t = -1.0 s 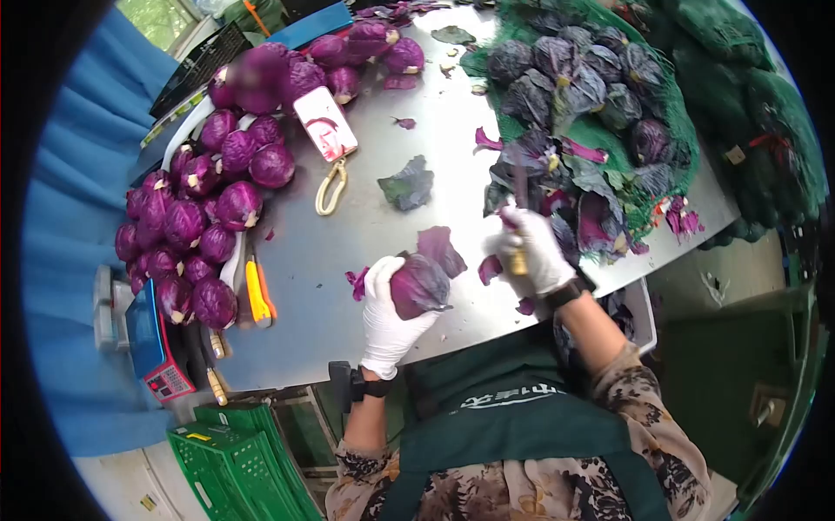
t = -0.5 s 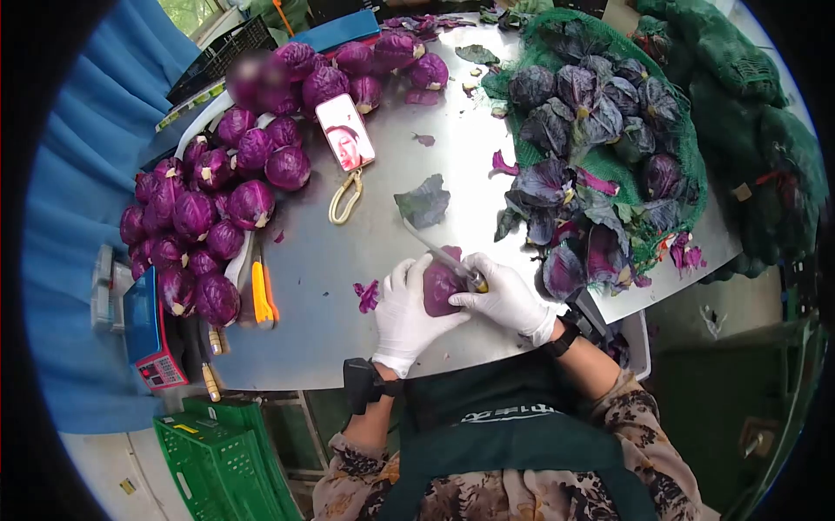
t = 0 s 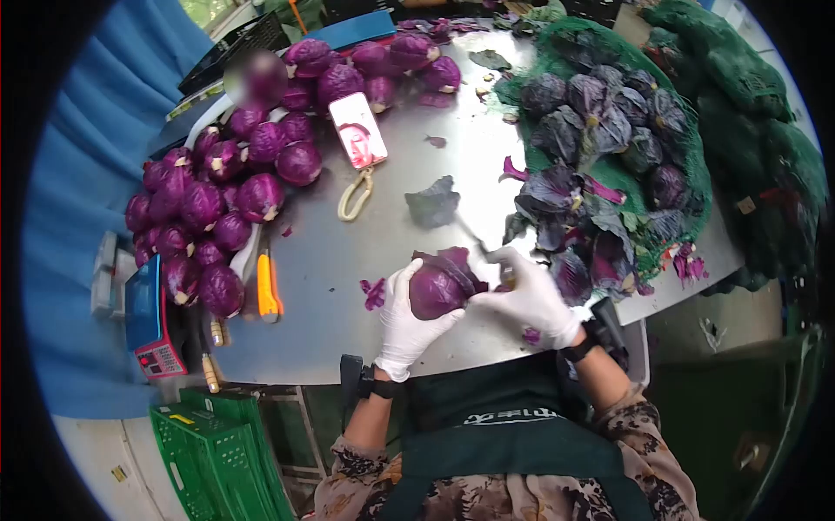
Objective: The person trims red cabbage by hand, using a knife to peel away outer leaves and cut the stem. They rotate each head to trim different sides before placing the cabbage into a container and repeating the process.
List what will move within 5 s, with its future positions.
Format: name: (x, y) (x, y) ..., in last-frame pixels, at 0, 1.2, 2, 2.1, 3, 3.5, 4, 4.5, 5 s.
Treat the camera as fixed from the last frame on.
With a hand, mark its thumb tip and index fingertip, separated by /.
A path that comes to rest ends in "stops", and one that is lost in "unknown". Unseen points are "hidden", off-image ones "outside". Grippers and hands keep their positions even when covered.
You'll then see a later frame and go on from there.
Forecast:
red cabbage head: (437, 289) (436, 305) (462, 300) (462, 299) (463, 294) (461, 319) (461, 306) stops
trimming knife: (483, 250) (538, 228) (495, 290) (477, 308) (475, 268) (487, 271) (546, 260) (481, 289) (484, 283)
large purple cabbage leaf: (459, 267) (519, 252) stops
magenta cabbage leaf piece: hidden hidden hidden hidden hidden (481, 290) (508, 272) (540, 250) (540, 250)
left hand: (458, 312)/(419, 262) (403, 293)/(422, 280) (481, 326)/(436, 273) (482, 325)/(440, 272) (488, 312)/(441, 267) (473, 336)/(440, 281) (482, 325)/(444, 279) stops
right hand: (475, 298)/(495, 261) (533, 259)/(541, 234) (504, 324)/(502, 285) (498, 329)/(497, 284) (485, 289)/(487, 258) (505, 295)/(496, 275) (523, 285)/(548, 240) (483, 315)/(486, 290) (475, 321)/(492, 289)

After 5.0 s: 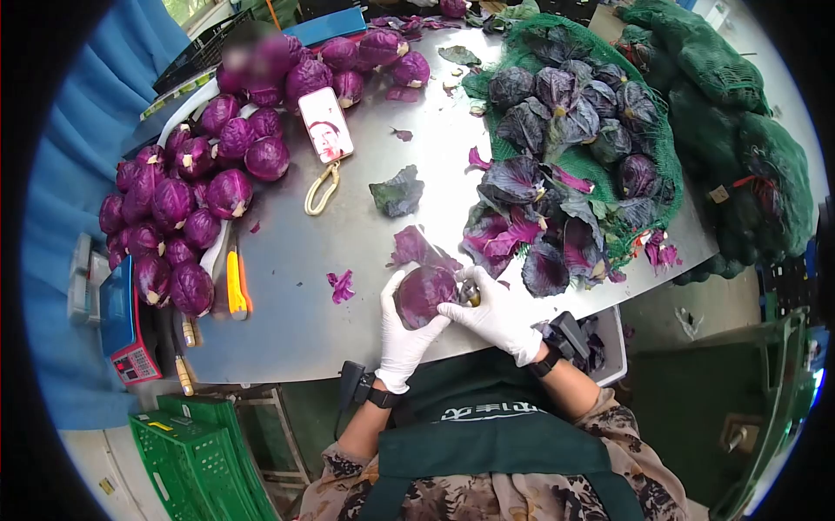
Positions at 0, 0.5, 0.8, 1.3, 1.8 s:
red cabbage head: (427, 296) (405, 301) (421, 304) (422, 303) (427, 308)
trimming knife: (450, 271) (503, 220) (429, 270) (412, 295) (431, 281)
left hand: (454, 316)/(405, 272) (375, 305)/(388, 282) (430, 321)/(414, 271) (442, 331)/(436, 292) (443, 332)/(409, 277)
right hand: (443, 310)/(459, 278) (503, 252)/(512, 223) (444, 308)/(444, 272) (446, 318)/(447, 290) (452, 307)/(452, 288)

